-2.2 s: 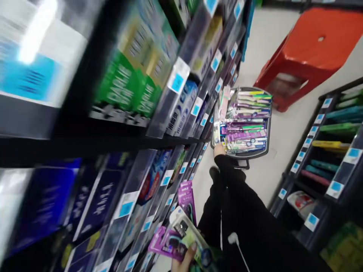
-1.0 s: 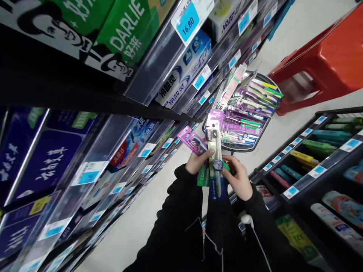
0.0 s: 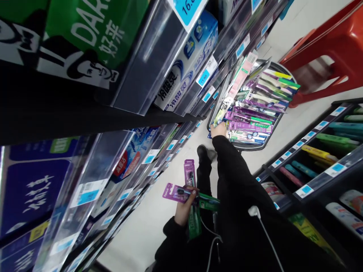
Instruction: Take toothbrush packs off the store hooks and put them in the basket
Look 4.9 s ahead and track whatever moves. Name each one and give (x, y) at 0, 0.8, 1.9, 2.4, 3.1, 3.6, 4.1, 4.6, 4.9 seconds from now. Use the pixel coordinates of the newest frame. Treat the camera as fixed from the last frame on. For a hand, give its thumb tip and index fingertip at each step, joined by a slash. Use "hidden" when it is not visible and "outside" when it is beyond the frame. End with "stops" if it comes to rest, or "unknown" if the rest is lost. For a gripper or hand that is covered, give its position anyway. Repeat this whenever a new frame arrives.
purple and green toothbrush pack: (191, 197) (192, 185) (217, 132) (224, 113) (228, 114) (229, 114) (229, 114) hidden hidden
purple and green toothbrush pack: (192, 199) (193, 187) (195, 184) (198, 184) (203, 182) (205, 166) (222, 142) (220, 127) (221, 122)
purple-backed Darlie toothbrush pack: hidden hidden hidden hidden hidden (198, 170) (199, 150) (197, 167) (196, 149)
left hand: (196, 189)/(197, 190) (196, 179)/(198, 181) (192, 178)/(197, 174) (196, 179)/(201, 176) (202, 177)/(207, 175) (204, 167)/(200, 157) (208, 154)/(188, 139) (205, 169)/(186, 156) (204, 154)/(206, 148)
right hand: (212, 125)/(219, 124) (213, 129)/(217, 131) (215, 145)/(223, 134) (218, 127)/(225, 117) (220, 128)/(228, 123) (207, 147)/(206, 150) (224, 153)/(222, 146) (220, 138)/(223, 134) (219, 134)/(222, 130)

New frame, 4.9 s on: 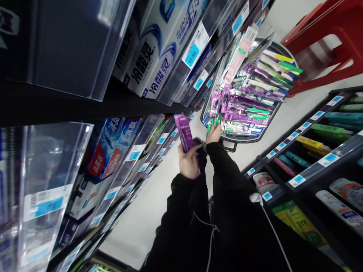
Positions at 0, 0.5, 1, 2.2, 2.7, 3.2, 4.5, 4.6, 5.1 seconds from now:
purple and green toothbrush pack: (215, 113) (207, 113) (214, 104) (214, 104) hidden hidden hidden hidden hidden
purple-backed Darlie toothbrush pack: (187, 144) (198, 110) (206, 97) (208, 98) (210, 117) (227, 129) (244, 110) (246, 111) (244, 117)
purple and green pack with yellow toothbrush: hidden hidden hidden hidden hidden (211, 130) (207, 136) (208, 136) (207, 139)
left hand: (196, 149)/(198, 142) (206, 122)/(203, 117) (207, 109)/(205, 110) (205, 111)/(210, 103) (216, 124)/(210, 116) (214, 133)/(212, 131) (208, 137)/(212, 137) (210, 138)/(213, 137) (209, 140)/(211, 139)

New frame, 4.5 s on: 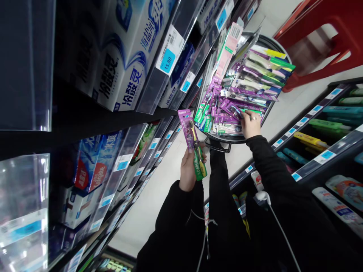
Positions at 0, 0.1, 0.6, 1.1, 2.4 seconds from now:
purple-backed Darlie toothbrush pack: (235, 112) (237, 113) (235, 119) (236, 120) (236, 125)
purple and green pack with yellow toothbrush: (193, 144) (194, 145) (193, 147) (192, 148) (206, 148)
left hand: (193, 147)/(199, 145) (195, 147)/(200, 145) (194, 149)/(198, 147) (192, 150)/(197, 148) (205, 154)/(208, 152)
right hand: (242, 119)/(240, 113) (242, 119)/(241, 113) (238, 122)/(238, 117) (240, 122)/(238, 119) (216, 157)/(216, 153)

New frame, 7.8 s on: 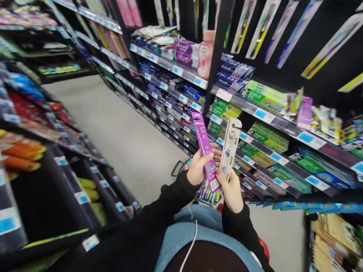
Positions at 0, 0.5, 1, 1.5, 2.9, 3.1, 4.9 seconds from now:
purple and green Darlie toothbrush pack: (205, 151) (194, 162) (194, 162) (201, 163) (197, 185) (198, 189) hidden
pale green and blue toothbrush pack with white back: (229, 149) (226, 164) (233, 165) (222, 164) (188, 179) (189, 183) hidden
purple and green pack with gold toothbrush: (305, 113) (305, 113) (305, 113) (305, 113) (307, 110) (327, 128) hidden
left hand: (214, 154)/(215, 146) (202, 169)/(205, 158) (192, 158)/(202, 160) (211, 166)/(203, 160) (194, 169)/(196, 167) (194, 170)/(198, 167) unknown
right hand: (217, 172)/(215, 165) (222, 176)/(215, 175) (236, 170)/(221, 172) (220, 180)/(222, 175) (313, 121)/(309, 120) (347, 141)/(338, 136) (296, 107)/(309, 104)

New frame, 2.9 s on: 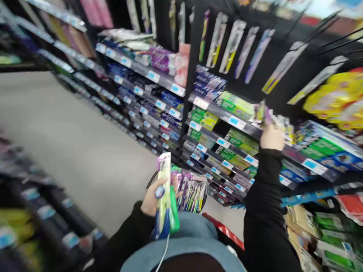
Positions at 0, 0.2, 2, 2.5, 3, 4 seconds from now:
purple and green Darlie toothbrush pack: (173, 200) (175, 204) hidden (165, 177) (161, 177) (152, 166)
pale green and blue toothbrush pack with white back: (163, 195) (164, 199) hidden (170, 178) (165, 178) (162, 175)
purple and green pack with gold toothbrush: (269, 119) (283, 134) hidden (175, 186) (170, 189) (174, 176)
right hand: (273, 128)/(271, 128) (296, 145)/(290, 141) (262, 117)/(271, 114) (261, 116)/(269, 117) unknown

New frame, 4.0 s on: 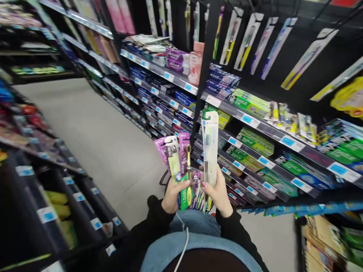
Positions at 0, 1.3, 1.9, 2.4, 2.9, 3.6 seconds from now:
pale green and blue toothbrush pack with white back: (175, 168) (145, 164) (143, 164) (135, 170) (146, 168) (177, 164)
slim white toothbrush pack: (212, 149) (211, 198) (202, 181) (204, 174) (202, 171) hidden
white and yellow pack of dark toothbrushes: (205, 151) (157, 166) (147, 173) (141, 178) (151, 176) (184, 169)
left hand: (190, 182)/(190, 173) (154, 170)/(156, 164) (146, 173)/(146, 172) (140, 178)/(138, 179) (151, 176)/(150, 175) (181, 171)/(182, 170)
right hand: (203, 183)/(205, 161) (209, 200)/(210, 204) (201, 188)/(203, 188) (201, 174)/(200, 175) (201, 170)/(201, 170) (180, 178)/(183, 176)

